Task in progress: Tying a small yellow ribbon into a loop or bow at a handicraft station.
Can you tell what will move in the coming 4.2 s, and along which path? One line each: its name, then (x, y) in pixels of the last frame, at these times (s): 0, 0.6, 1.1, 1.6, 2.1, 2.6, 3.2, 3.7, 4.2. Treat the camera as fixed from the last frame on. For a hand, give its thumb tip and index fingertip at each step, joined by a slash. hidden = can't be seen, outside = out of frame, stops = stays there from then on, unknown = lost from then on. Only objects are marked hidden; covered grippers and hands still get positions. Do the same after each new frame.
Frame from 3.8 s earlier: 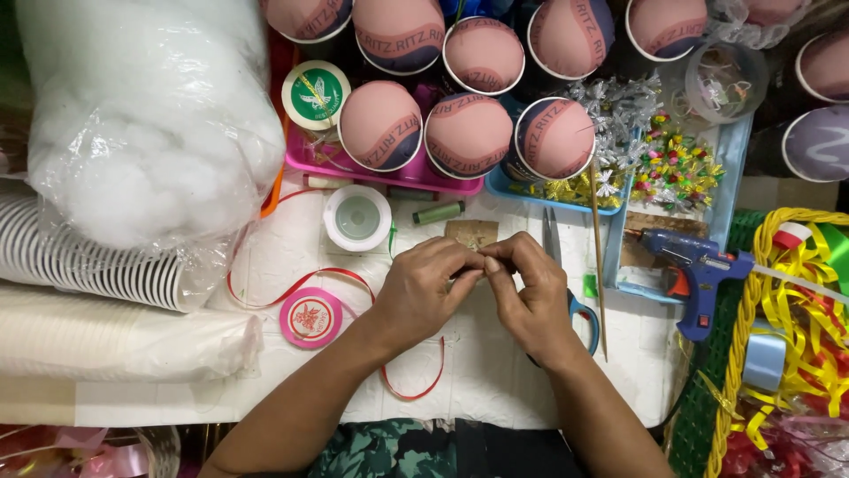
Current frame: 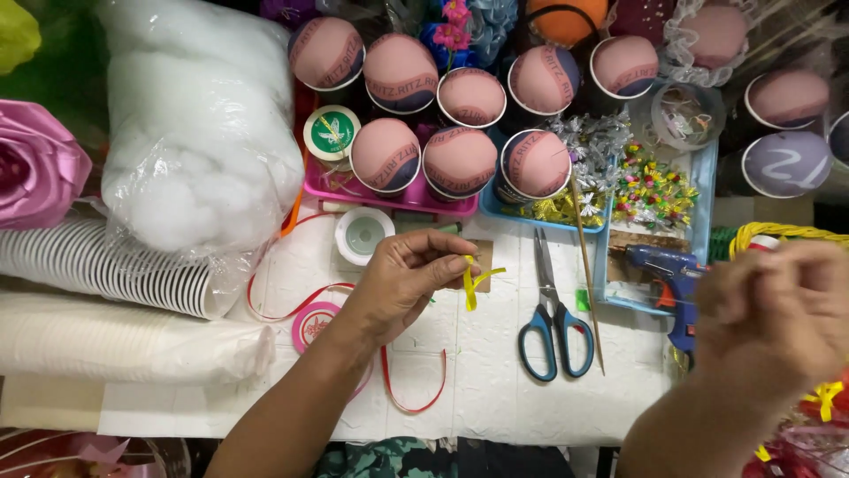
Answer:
small yellow ribbon: (474, 280) (542, 242) (547, 247) (530, 242) (529, 252) (525, 244) (518, 241) stops
sewing needle with thread: hidden (572, 198) (579, 192) (559, 197) (558, 198) (558, 198) (549, 209) (550, 203) hidden
left hand: (466, 265)/(473, 248) (543, 215)/(550, 195) (553, 225)/(553, 212) (540, 215)/(541, 202) (538, 229)/(552, 204) (533, 221)/(542, 197) (518, 208)/(530, 198) stops
right hand: (780, 271)/(765, 291) (615, 211)/(588, 200) (575, 220)/(577, 230) (596, 211)/(570, 205) (560, 231)/(574, 143) (578, 204)/(566, 210) (569, 215)/(551, 218) (568, 215)/(563, 217) (600, 207)/(584, 207)

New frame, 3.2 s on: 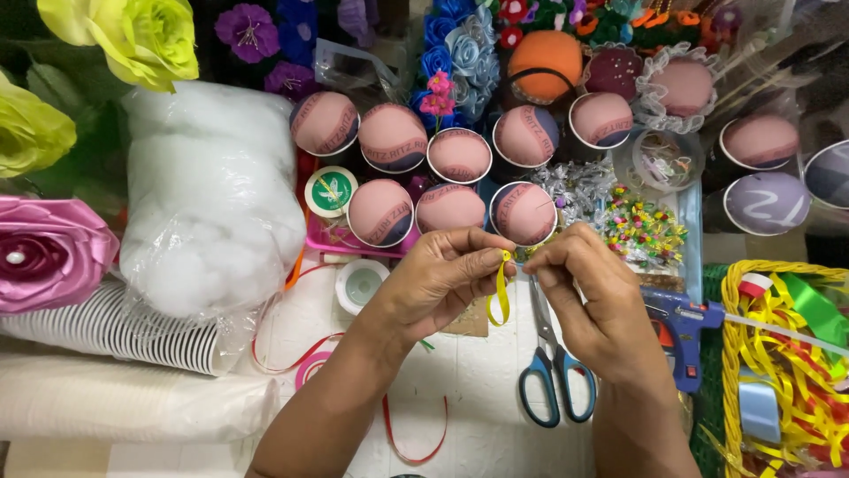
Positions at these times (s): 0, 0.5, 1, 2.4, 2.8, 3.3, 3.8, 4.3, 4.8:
small yellow ribbon: (500, 285) (500, 285) (500, 285) (499, 284) (486, 286) (496, 282) (508, 327) (502, 338) (490, 349)
left hand: (498, 255)/(509, 244) (498, 253)/(509, 243) (502, 251)/(512, 243) (500, 250)/(511, 248) (499, 249)/(509, 248) (501, 245)/(506, 240) (504, 296)/(506, 288) (491, 315)/(494, 304) (489, 319)/(492, 312)
right hand: (541, 263)/(524, 267) (542, 262)/(537, 265) (570, 255)/(554, 256) (541, 261)/(523, 259) (525, 254)/(516, 261) (518, 256)/(514, 257) (516, 293)/(512, 304) (508, 309)/(498, 321) (506, 317)/(498, 328)

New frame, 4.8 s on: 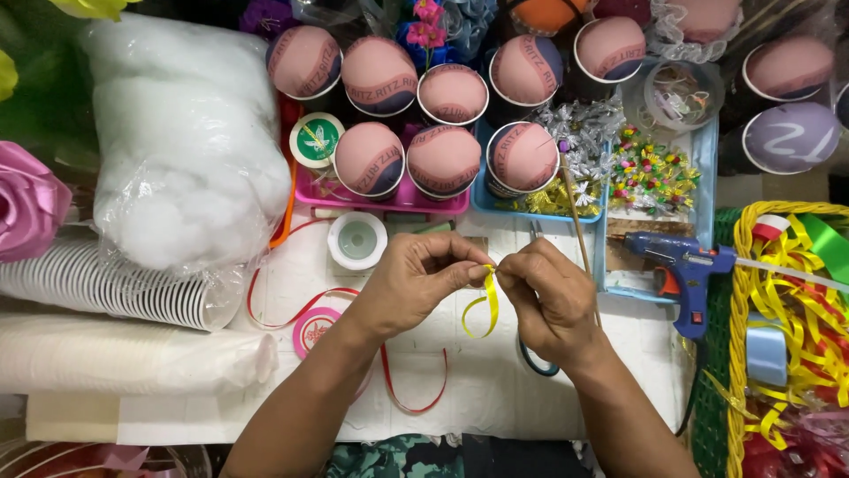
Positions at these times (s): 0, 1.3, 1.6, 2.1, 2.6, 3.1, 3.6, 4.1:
small yellow ribbon: (487, 299) (479, 282) (478, 281) (479, 281) (482, 279) (483, 275) (479, 281) (476, 286)
left hand: (486, 268)/(490, 261) (460, 254)/(461, 254) stops
right hand: (504, 265)/(495, 277) (476, 259)/(467, 259) (475, 260)/(467, 259) (475, 259)/(465, 258) (474, 260)/(468, 257) (461, 264)/(469, 257) (473, 258)/(465, 253) (472, 260)/(467, 256)

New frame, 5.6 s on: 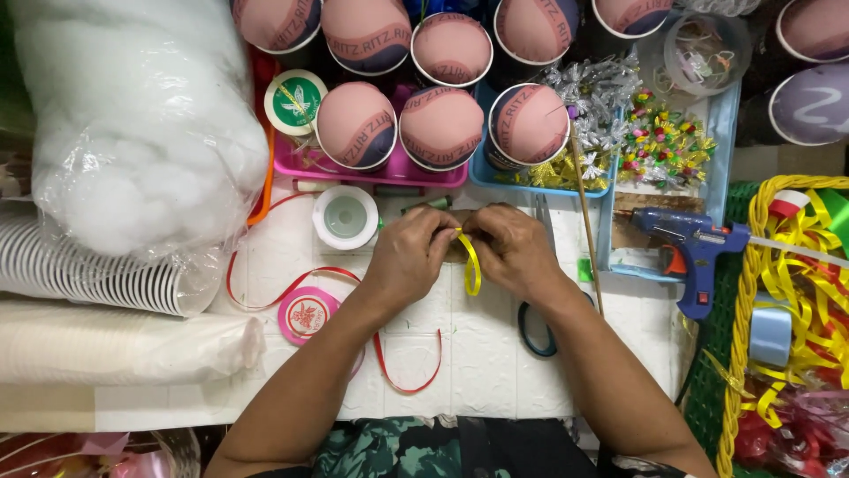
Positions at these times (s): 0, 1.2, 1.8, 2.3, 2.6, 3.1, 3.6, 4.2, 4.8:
small yellow ribbon: (471, 260) (469, 257) (461, 251) stops
left hand: (455, 227)/(456, 228) (459, 223)/(465, 225) (456, 218)/(464, 218) (463, 225)/(473, 221) (461, 225)/(467, 217) stops
right hand: (472, 235)/(466, 234) (472, 227)/(470, 231) (499, 218)/(495, 224) (493, 229)/(488, 232) (501, 229)/(492, 232) (476, 257)/(471, 260) (508, 226)/(500, 217) (471, 244)/(467, 233) (471, 254)/(461, 229)

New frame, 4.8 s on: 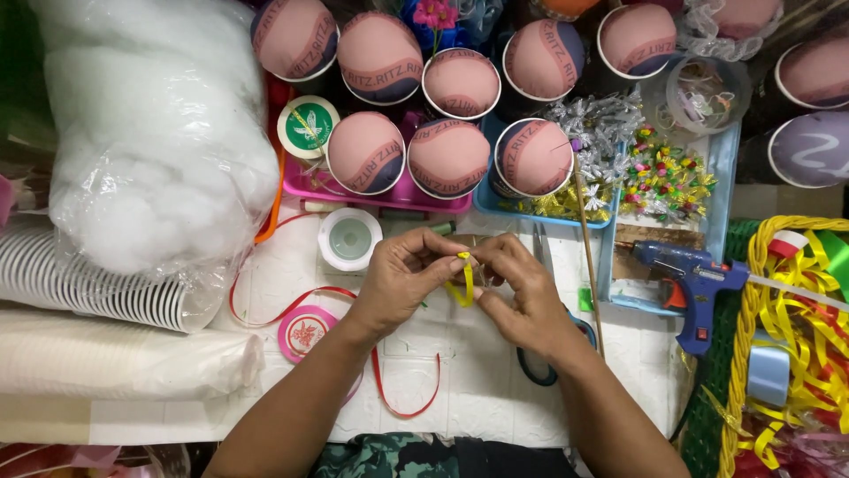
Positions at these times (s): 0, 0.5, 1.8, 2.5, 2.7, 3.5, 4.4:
small yellow ribbon: (464, 278) (459, 271) (448, 274) (447, 271) (453, 274) (455, 274) (468, 285)
sewing needle with thread: hidden (478, 273) (493, 266) (499, 266) (509, 268) (515, 277) hidden
left hand: (466, 263)/(466, 248) (456, 256)/(455, 240) (449, 245)/(456, 238) (450, 247)/(456, 237) (458, 253)/(464, 242) (457, 250)/(466, 242) (471, 267)/(474, 254)
right hand: (474, 283)/(465, 258) (493, 274)/(485, 284) (512, 274)/(502, 284) (522, 277)/(511, 285) (534, 276)/(524, 286) (538, 286)/(531, 300) (510, 270)/(496, 261)

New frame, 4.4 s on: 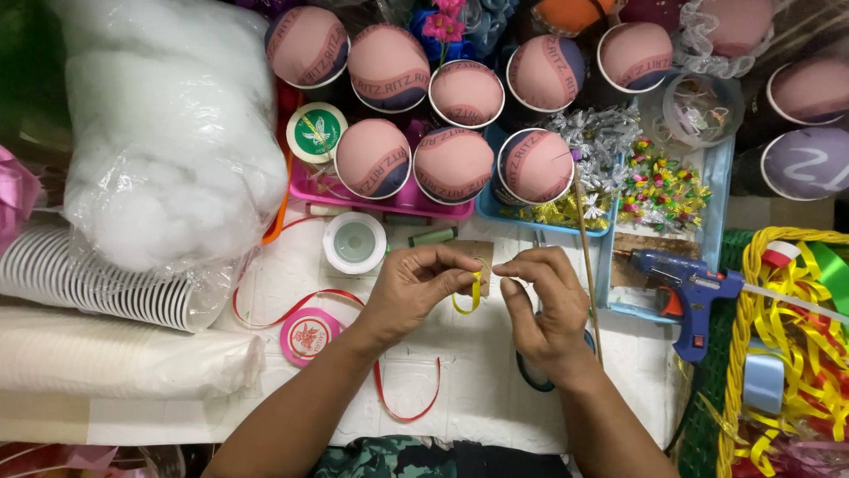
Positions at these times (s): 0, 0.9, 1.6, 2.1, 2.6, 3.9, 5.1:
right hand: (512, 277)/(499, 267) (496, 281)/(484, 275) (506, 277)/(488, 262) (520, 274)/(509, 268) (492, 290)/(490, 297) (511, 272)/(507, 275) (491, 271)/(486, 272)

